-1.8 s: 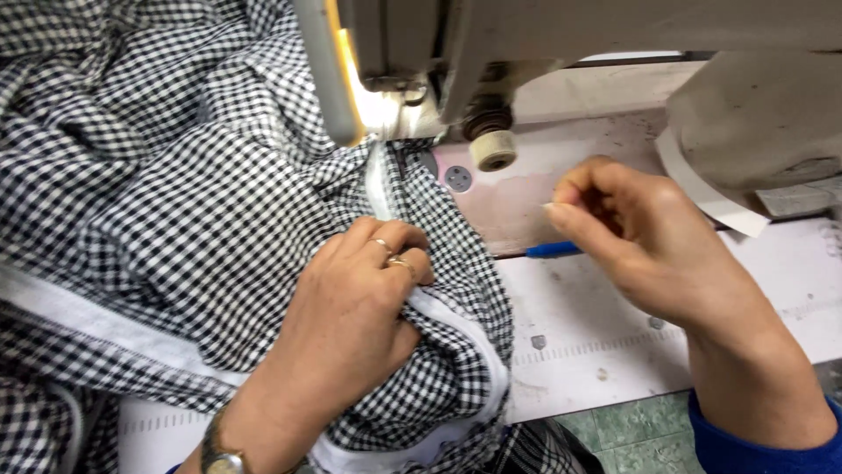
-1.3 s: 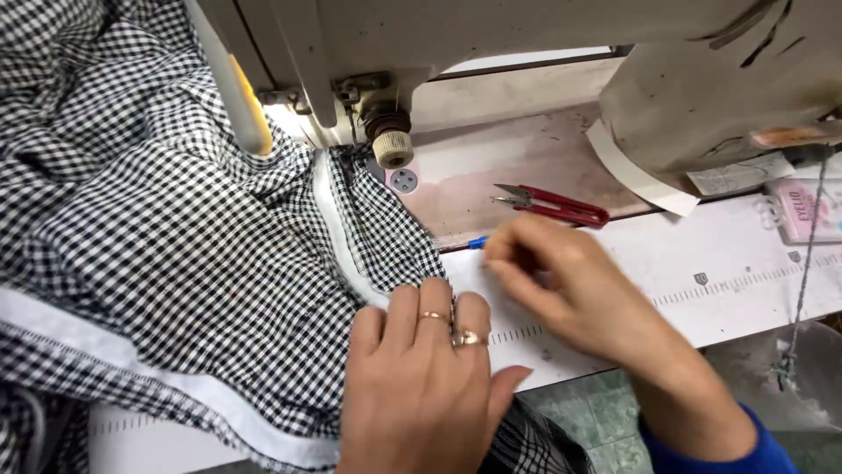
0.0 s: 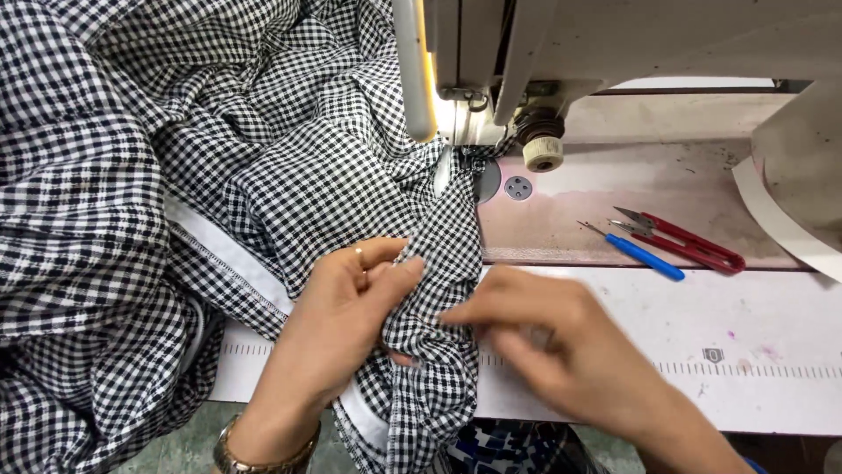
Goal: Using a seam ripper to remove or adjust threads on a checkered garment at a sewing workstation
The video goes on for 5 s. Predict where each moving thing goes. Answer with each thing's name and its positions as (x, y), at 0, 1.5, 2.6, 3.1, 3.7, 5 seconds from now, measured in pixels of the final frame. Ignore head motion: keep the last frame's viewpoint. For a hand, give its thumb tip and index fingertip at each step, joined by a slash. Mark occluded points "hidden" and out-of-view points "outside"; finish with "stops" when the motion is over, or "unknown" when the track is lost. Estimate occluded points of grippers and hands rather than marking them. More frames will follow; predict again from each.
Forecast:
black and white checkered garment: (296, 204) (314, 194) (320, 197) (315, 195) (319, 196) (301, 194)
left hand: (426, 264)/(436, 269) (431, 284)/(457, 246) (427, 282)/(416, 233) (435, 297)/(456, 267) (432, 301)/(420, 240) (432, 304)/(419, 315)
right hand: (496, 330)/(439, 324) (442, 217)/(451, 223) (476, 217)/(477, 223) (450, 244)/(457, 254) (511, 194)/(523, 195) (463, 277)/(469, 292)

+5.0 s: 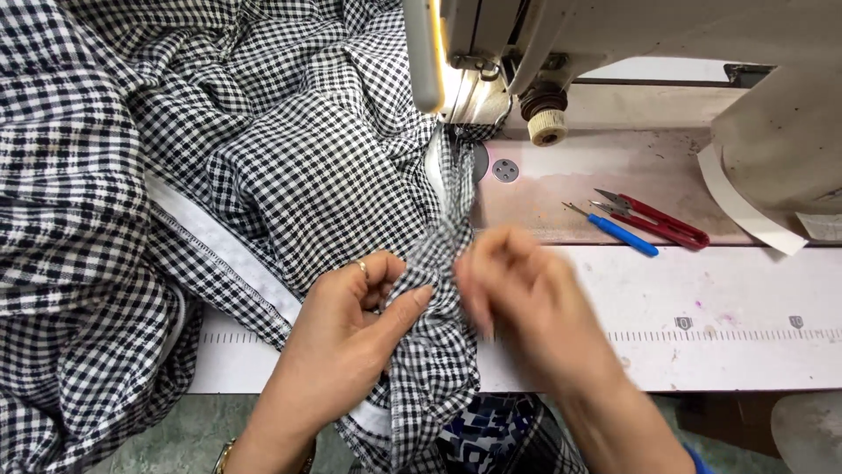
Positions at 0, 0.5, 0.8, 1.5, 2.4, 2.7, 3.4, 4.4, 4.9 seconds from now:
black and white checkered garment: (289, 178) (299, 179) (306, 183) (305, 184) (314, 172) (311, 172) (310, 171) (309, 175) (306, 177)
left hand: (429, 291)/(416, 303) (448, 316)/(455, 310) (573, 373)/(552, 341) (539, 447)/(520, 335) (570, 364)/(501, 275) (571, 364)/(496, 284) (571, 363)/(504, 275) (575, 368)/(509, 275) (579, 367)/(516, 258)
right hand: (466, 261)/(470, 277) (573, 249)/(578, 239) (633, 249)/(626, 235) (568, 259)/(545, 267) (533, 249)/(527, 245) (525, 230)/(527, 238) (518, 250)/(526, 252) (545, 276)/(543, 265) (547, 258)/(548, 264)

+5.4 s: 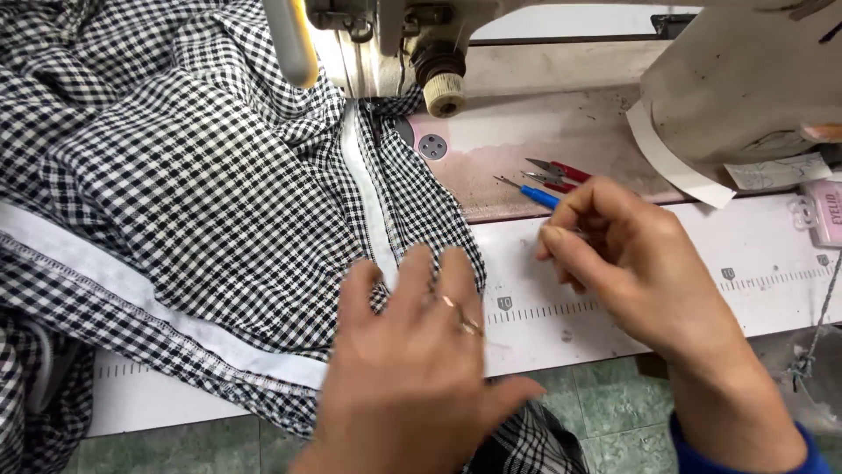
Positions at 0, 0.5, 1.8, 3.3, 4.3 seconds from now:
black and white checkered garment: (178, 178) (188, 193) (227, 185) (216, 186) (222, 210)
left hand: (545, 389)/(467, 273) (311, 356)/(300, 362) (324, 317)/(320, 279) (332, 281)/(379, 198) (605, 326)/(587, 275)
right hand: (544, 236)/(554, 243) (486, 230)/(474, 233) (347, 270)/(344, 272) (396, 299)/(408, 306) (720, 264)/(644, 258)

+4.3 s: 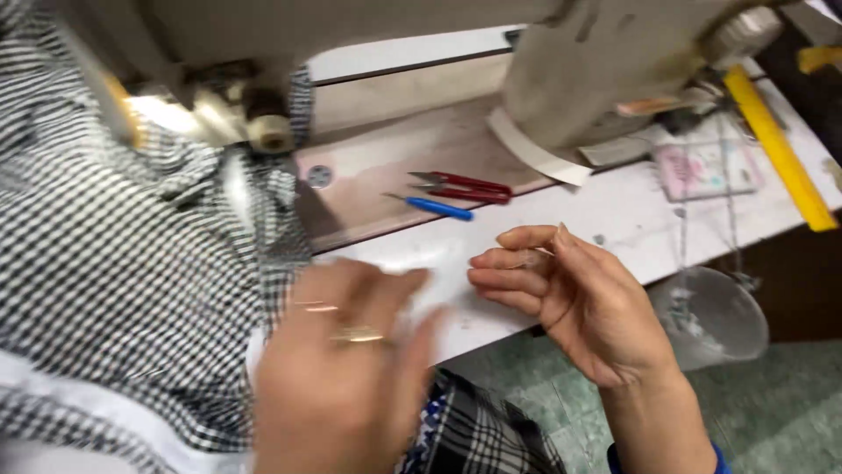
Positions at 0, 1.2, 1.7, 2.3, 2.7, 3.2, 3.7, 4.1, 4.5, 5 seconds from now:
black and white checkered garment: (112, 270) (112, 270) (112, 270) (112, 270) (112, 270) (112, 270) (112, 270) (112, 270) (97, 261) (66, 306)
left hand: (443, 307)/(419, 268) (701, 336)/(704, 304) (700, 303)/(703, 314) (710, 327)/(731, 291) (688, 345)/(644, 337) (665, 342)/(635, 350) (514, 400)/(482, 419) (161, 342)/(166, 317) (258, 344)/(225, 332) (125, 389)/(118, 412)
right hand: (558, 236)/(506, 244) outside/(820, 325) (736, 333)/(719, 313) (751, 311)/(733, 294) (682, 316)/(713, 338) (702, 306)/(725, 329) (515, 293)/(503, 274) (344, 243)/(335, 243) (348, 215)/(318, 201) (346, 249)/(308, 262)

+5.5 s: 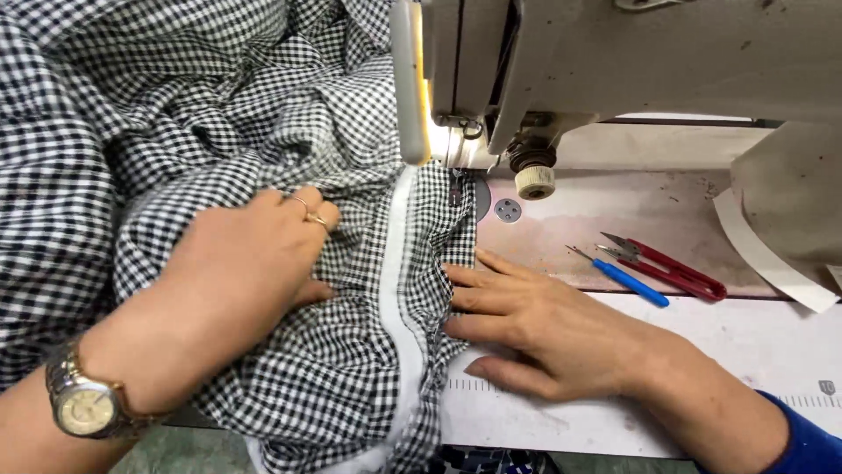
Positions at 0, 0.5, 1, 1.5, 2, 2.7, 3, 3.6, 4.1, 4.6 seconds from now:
black and white checkered garment: (237, 237) (241, 229) (253, 224) (256, 216) (256, 218) (263, 223) (274, 222) (370, 236) (579, 323) (579, 323)
left hand: (334, 300)/(322, 227) (392, 286)/(395, 277) (373, 266)/(398, 270) (388, 261)/(394, 239) (376, 259)/(391, 240) (388, 295)/(426, 268) (441, 286)/(455, 272) (401, 280)/(448, 265) outside/(763, 471) outside/(771, 455)
right hand: (471, 369)/(445, 340) (469, 376)/(440, 347) (467, 368)/(436, 341) (471, 332)/(445, 312) (494, 196)/(531, 256) (468, 372)/(469, 353) (472, 398)/(476, 377) outside/(807, 242) outside outside/(820, 447)

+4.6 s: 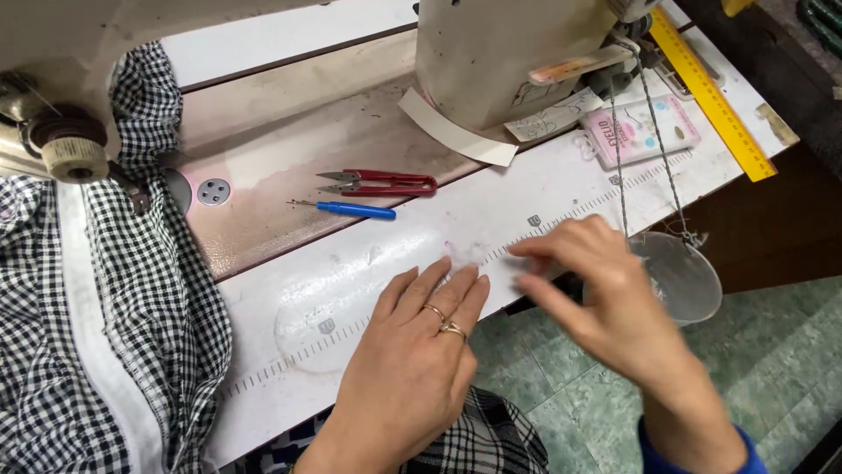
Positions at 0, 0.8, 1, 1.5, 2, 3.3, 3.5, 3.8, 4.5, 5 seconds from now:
translucent plastic cup with string: (678, 280) (678, 280) (678, 280) (660, 274) (679, 277) (689, 286) (686, 285) (670, 285) (652, 305) (627, 276)
left hand: (470, 342)/(485, 281) (424, 313)/(460, 281) (425, 314)/(461, 282) (419, 316)/(459, 285) (612, 320)/(648, 282) (706, 274)/(699, 216) (694, 258)/(682, 236) (645, 235)/(644, 235) (591, 294)/(586, 286) (560, 301)/(599, 268)
right hand: (515, 285)/(509, 256) (635, 277)/(642, 272) (622, 252)/(646, 251) (686, 237)/(671, 228) (676, 253)/(681, 249) outside/(738, 211) outside/(726, 218) outside/(795, 220) (771, 268)/(744, 264) (752, 270)/(723, 269)

